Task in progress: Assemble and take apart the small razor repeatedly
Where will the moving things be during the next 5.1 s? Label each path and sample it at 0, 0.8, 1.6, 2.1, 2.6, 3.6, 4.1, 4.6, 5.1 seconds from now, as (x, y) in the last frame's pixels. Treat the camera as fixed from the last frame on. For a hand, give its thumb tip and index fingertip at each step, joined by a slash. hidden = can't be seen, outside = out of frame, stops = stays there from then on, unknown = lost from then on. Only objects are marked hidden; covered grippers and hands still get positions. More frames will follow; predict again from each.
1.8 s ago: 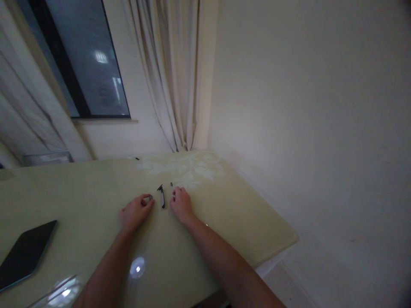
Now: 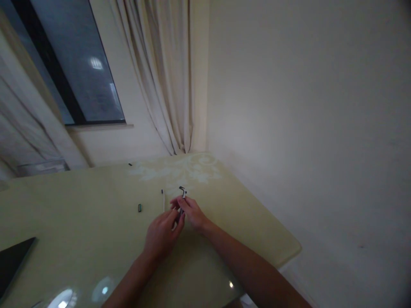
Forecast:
black and silver razor handle: (182, 202) (179, 214) (215, 189) (218, 188) (218, 189) (207, 194) (205, 194) (203, 193) (189, 202)
small razor blade cartridge: (140, 208) (140, 208) (140, 208) (140, 208) (140, 208) (143, 211) (144, 213) (145, 215) (165, 213)
small razor blade cartridge: (182, 188) (169, 208) (199, 195) (202, 192) stops
left hand: (180, 215)/(177, 223) (171, 213)/(173, 202) (198, 200)/(197, 192) (201, 197)/(199, 189) (195, 197)/(192, 185) (151, 207)/(153, 203) (151, 210)/(155, 211) (147, 215)/(152, 210) (168, 206)/(167, 206)
right hand: (179, 197)/(172, 205) (176, 206)/(182, 222) (224, 174)/(216, 190) (227, 174)/(219, 190) (225, 175)/(218, 191) (210, 181)/(206, 199) (209, 181)/(204, 199) (207, 181)/(201, 199) (178, 202)/(183, 206)

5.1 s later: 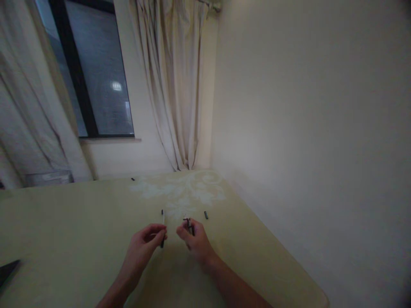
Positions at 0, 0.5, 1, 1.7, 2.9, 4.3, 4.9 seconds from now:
black and silver razor handle: (191, 228) (184, 235) (186, 231) (186, 232) (188, 228) stops
small razor blade cartridge: (163, 240) (172, 236) (173, 235) (176, 233) (176, 235) (176, 233) (175, 230)
left hand: (167, 230)/(166, 230) (174, 232)/(172, 226) (174, 232)/(171, 222) (178, 237)/(179, 226) (177, 236)/(178, 224) (177, 235)/(178, 224) (175, 233)/(175, 224)
right hand: (178, 227)/(183, 232) (163, 250)/(174, 235) (166, 247)/(175, 233) (175, 246)/(176, 229) (170, 246)/(176, 228) stops

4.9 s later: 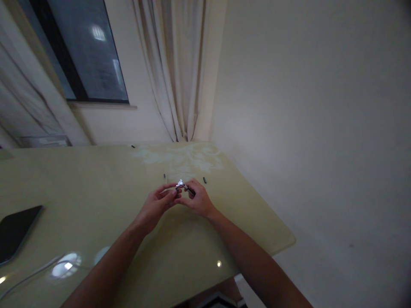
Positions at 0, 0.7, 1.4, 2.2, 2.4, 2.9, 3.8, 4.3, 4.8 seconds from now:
left hand: (177, 191)/(177, 185) (176, 193)/(177, 185) (179, 193)/(179, 184) (179, 196)/(177, 186) (178, 197)/(177, 185) (179, 200)/(177, 187) (173, 194)/(173, 182) (174, 197)/(175, 183) (176, 199)/(176, 186)
right hand: (173, 201)/(179, 190) (174, 203)/(178, 187) (176, 197)/(181, 184) (176, 198)/(185, 194) (176, 197)/(184, 195) (178, 196)/(183, 194) (183, 189)/(181, 201) (181, 191)/(178, 202) (181, 193)/(177, 202)

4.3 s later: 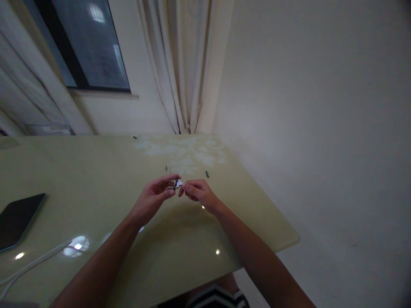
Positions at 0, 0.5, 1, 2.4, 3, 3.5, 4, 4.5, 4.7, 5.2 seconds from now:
black and silver razor handle: (187, 189) (188, 188) (189, 188) (187, 187) (219, 170) (216, 176) stops
small razor blade cartridge: (175, 184) (177, 185) (177, 184) (177, 182) (212, 164) stops
small razor blade cartridge: (207, 174) (207, 174) (207, 174) (207, 174) (207, 174) (205, 174) (203, 174) (183, 187) stops
white toothbrush with dark bristles: (167, 172) (167, 172) (167, 172) hidden (167, 180) (201, 169) (223, 169) (191, 179) (189, 180) (196, 178)
left hand: (176, 190)/(177, 176) (178, 192)/(178, 179) (179, 189)/(179, 177) (180, 187)/(178, 178) (171, 189)/(163, 196) (193, 183)/(188, 190) (204, 176)/(201, 174) (184, 194)/(177, 186) (186, 195)/(180, 187) (186, 192)/(183, 190)
right hand: (183, 185)/(180, 195) (183, 187)/(179, 195) (184, 185)/(182, 195) (183, 184)/(182, 191) (213, 171)/(214, 172) (203, 164)/(198, 174) (222, 158)/(218, 169) (183, 182)/(181, 189) (181, 187)/(179, 192) (187, 185)/(190, 190)

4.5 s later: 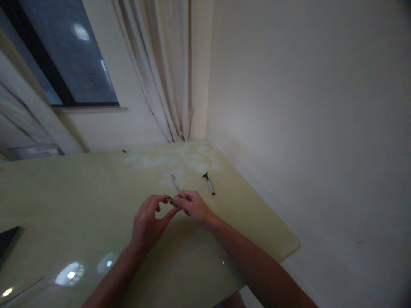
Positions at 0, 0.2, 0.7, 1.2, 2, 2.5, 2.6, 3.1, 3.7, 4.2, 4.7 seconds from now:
small razor blade cartridge: (173, 203) (172, 206) (175, 203) (173, 200) (178, 205) (178, 205) (178, 206) (177, 205) (161, 194) stops
left hand: (176, 209)/(168, 200) (178, 209)/(171, 202) (177, 206)/(174, 204) (171, 198)/(170, 201) (179, 211)/(180, 196) (178, 209)/(180, 196) (178, 209)/(181, 196) (179, 210)/(177, 198) (166, 198)/(162, 191) stops
right hand: (173, 196)/(172, 204) (172, 202)/(170, 207) (179, 198)/(182, 202) (178, 197)/(181, 199) (178, 196)/(182, 200) (178, 197)/(179, 200) (179, 197)/(179, 200) (176, 203)/(176, 206) (183, 190)/(179, 190) (180, 195)/(174, 191) (180, 194)/(176, 191)

